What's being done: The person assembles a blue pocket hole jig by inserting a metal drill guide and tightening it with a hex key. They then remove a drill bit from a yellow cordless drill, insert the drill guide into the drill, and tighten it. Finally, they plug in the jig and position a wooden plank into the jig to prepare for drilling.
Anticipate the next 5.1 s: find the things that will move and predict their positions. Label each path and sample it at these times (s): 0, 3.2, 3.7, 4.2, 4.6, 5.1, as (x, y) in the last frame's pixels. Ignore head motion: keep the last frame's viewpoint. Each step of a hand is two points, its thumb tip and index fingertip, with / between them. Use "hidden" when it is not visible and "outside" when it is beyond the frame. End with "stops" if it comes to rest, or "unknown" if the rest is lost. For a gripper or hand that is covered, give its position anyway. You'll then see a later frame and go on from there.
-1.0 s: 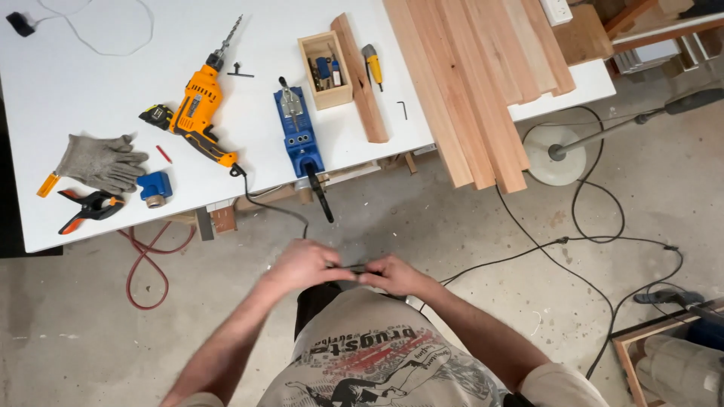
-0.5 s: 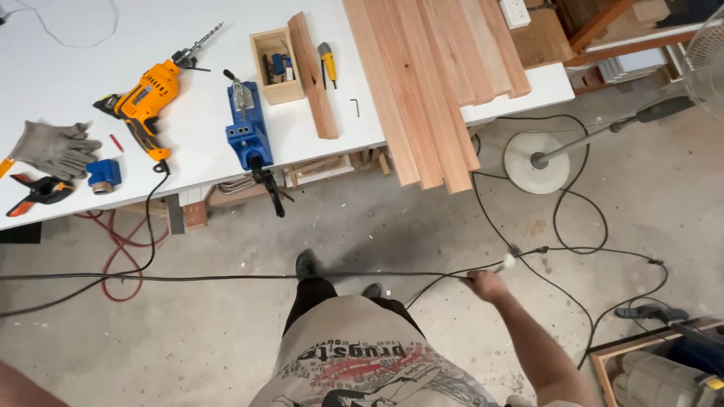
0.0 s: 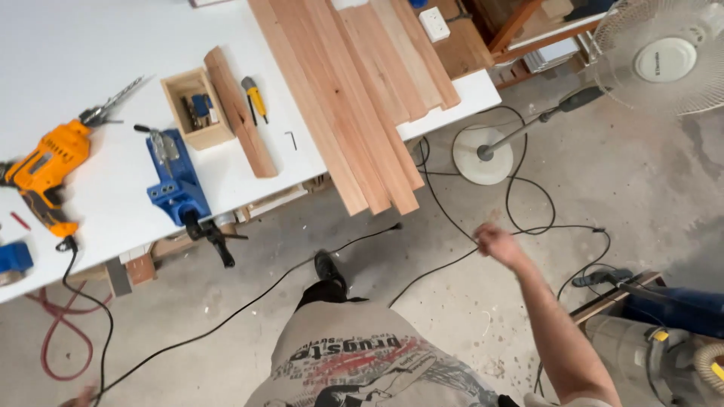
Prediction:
black drill power cord with plug: (215, 328) (372, 208) (371, 221) (344, 221) (293, 225) (324, 266)
right hand: (478, 239)/(472, 246) (461, 29)/(454, 27) (454, 48)/(445, 46) (482, 13)/(478, 14) (296, 252)/(283, 263) (320, 273)/(321, 266)

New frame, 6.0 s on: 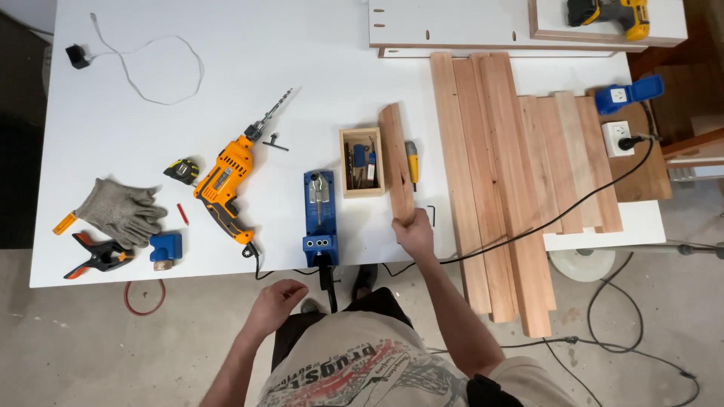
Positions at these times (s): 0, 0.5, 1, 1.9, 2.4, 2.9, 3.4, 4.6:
short cracked wooden plank: (397, 165) (277, 190) (89, 321) (263, 167) (256, 153) (260, 222) (269, 249) (273, 251)
left hand: (306, 290)/(306, 291) (291, 257)/(287, 226) (144, 349)/(132, 335) (274, 203)/(263, 182) (280, 206)/(269, 181) (293, 227)/(293, 210) (283, 239)/(295, 221) (285, 241)/(294, 224)
right hand: (394, 221)/(411, 214) (311, 268)/(320, 243) (270, 226)/(268, 223) (315, 165)/(314, 157) (314, 211)/(325, 219) (314, 212)/(323, 216) (314, 214)/(321, 219) (316, 167)/(318, 145)

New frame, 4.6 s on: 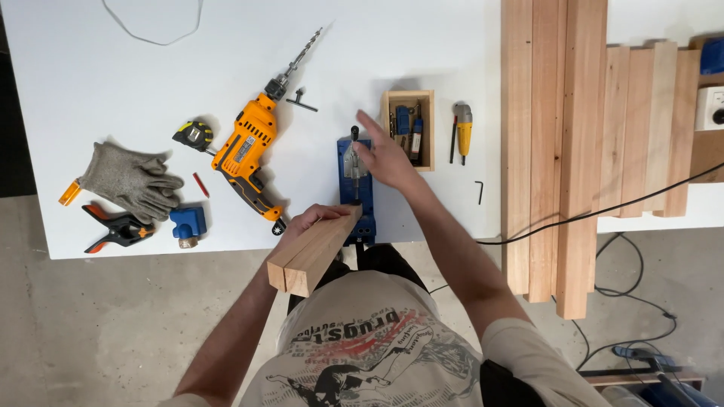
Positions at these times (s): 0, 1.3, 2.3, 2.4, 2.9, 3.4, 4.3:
right hand: (359, 145)/(360, 116) (353, 195)/(357, 197) (351, 196)/(355, 195) (348, 196)/(358, 195) (350, 195)/(357, 196) stops

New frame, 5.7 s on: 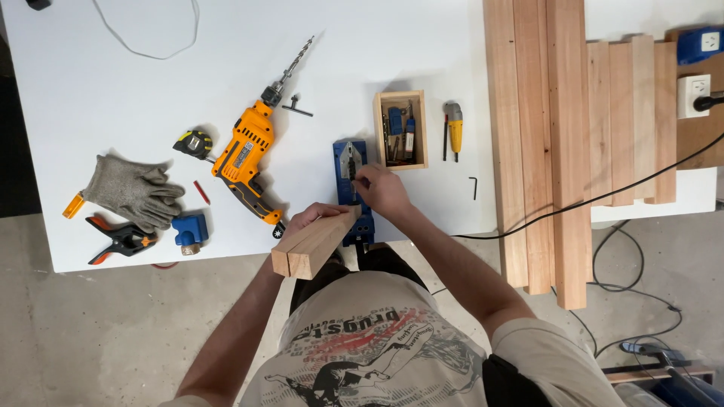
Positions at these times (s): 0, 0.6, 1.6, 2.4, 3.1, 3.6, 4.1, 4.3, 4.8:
short cracked wooden plank: (315, 241) (314, 242) (312, 239) (315, 239) (348, 233) (335, 234) (327, 236) (319, 238) (257, 195)
left hand: (333, 241)/(337, 213) (334, 240)/(338, 214) (333, 242)/(336, 214) (332, 243)/(338, 215) (352, 237)/(353, 204) (345, 227)/(349, 205) (347, 221)/(352, 204) (339, 218)/(342, 196) (325, 220)/(344, 193)
right hand: (355, 183)/(353, 173) (348, 195)/(352, 195) (346, 196)/(353, 198) (349, 196)/(353, 198) (349, 196)/(357, 195) (355, 176)/(340, 174) (345, 156)/(346, 156) (350, 155)/(342, 143) (353, 219)/(333, 185)

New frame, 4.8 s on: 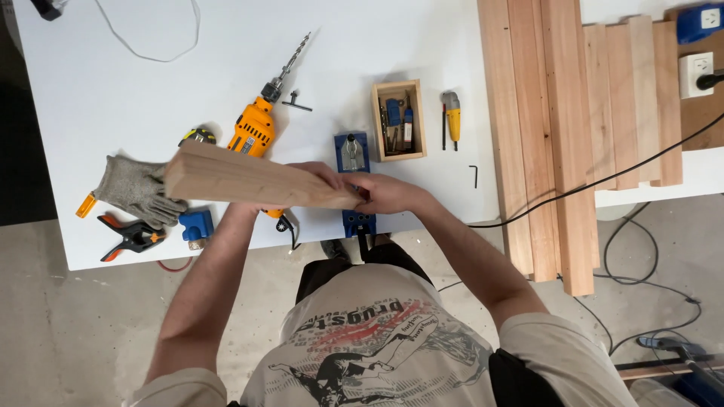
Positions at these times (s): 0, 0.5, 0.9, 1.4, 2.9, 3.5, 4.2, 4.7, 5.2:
short cracked wooden plank: (260, 183) (278, 179) (263, 199) (212, 156) (264, 94) (363, 189) (366, 215) (367, 215) (349, 216)
left hand: (327, 204)/(344, 178) (340, 208)/(336, 183) (316, 211)/(316, 173) (274, 188)/(268, 165) (310, 157)/(282, 146) (348, 211)/(346, 195) (357, 227)/(353, 197) stops
right hand: (356, 208)/(336, 174) (369, 180)/(361, 166) (364, 185)/(363, 181) (359, 194)/(361, 187) (340, 202)/(332, 183) (375, 197)/(369, 189) (374, 188)/(368, 193) (373, 186)/(370, 196) (366, 189)/(365, 199)

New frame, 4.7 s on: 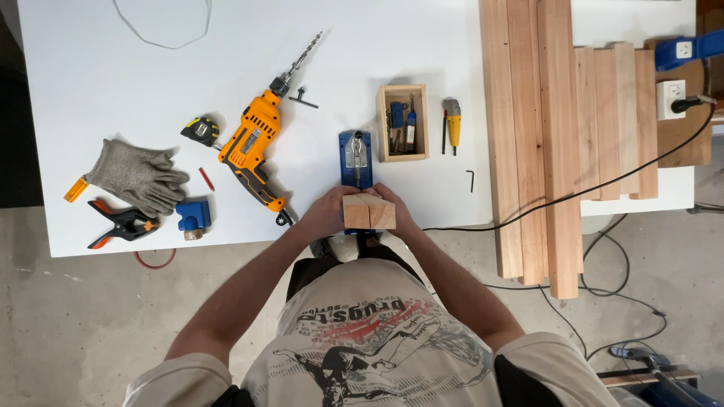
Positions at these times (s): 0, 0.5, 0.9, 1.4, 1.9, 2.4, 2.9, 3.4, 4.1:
short cracked wooden plank: (369, 211) (351, 211) (340, 213) (345, 212) (362, 213) (369, 211) (367, 212) (345, 223) (337, 226)
left hand: (361, 227)/(356, 191) (358, 224)/(355, 189) (352, 215)/(352, 181) (356, 213)/(354, 186) (357, 221)/(354, 193) (361, 220)/(355, 192) (361, 217)/(355, 192) (355, 214)/(354, 193) (357, 210)/(355, 194)
right hand: (376, 183)/(373, 192) (369, 186)/(366, 196) (372, 184)/(368, 193) (368, 186)/(371, 198) (366, 186)/(366, 198) (368, 189)/(364, 196) (371, 182)/(368, 191) (359, 141)/(358, 120) (353, 161)/(346, 157)

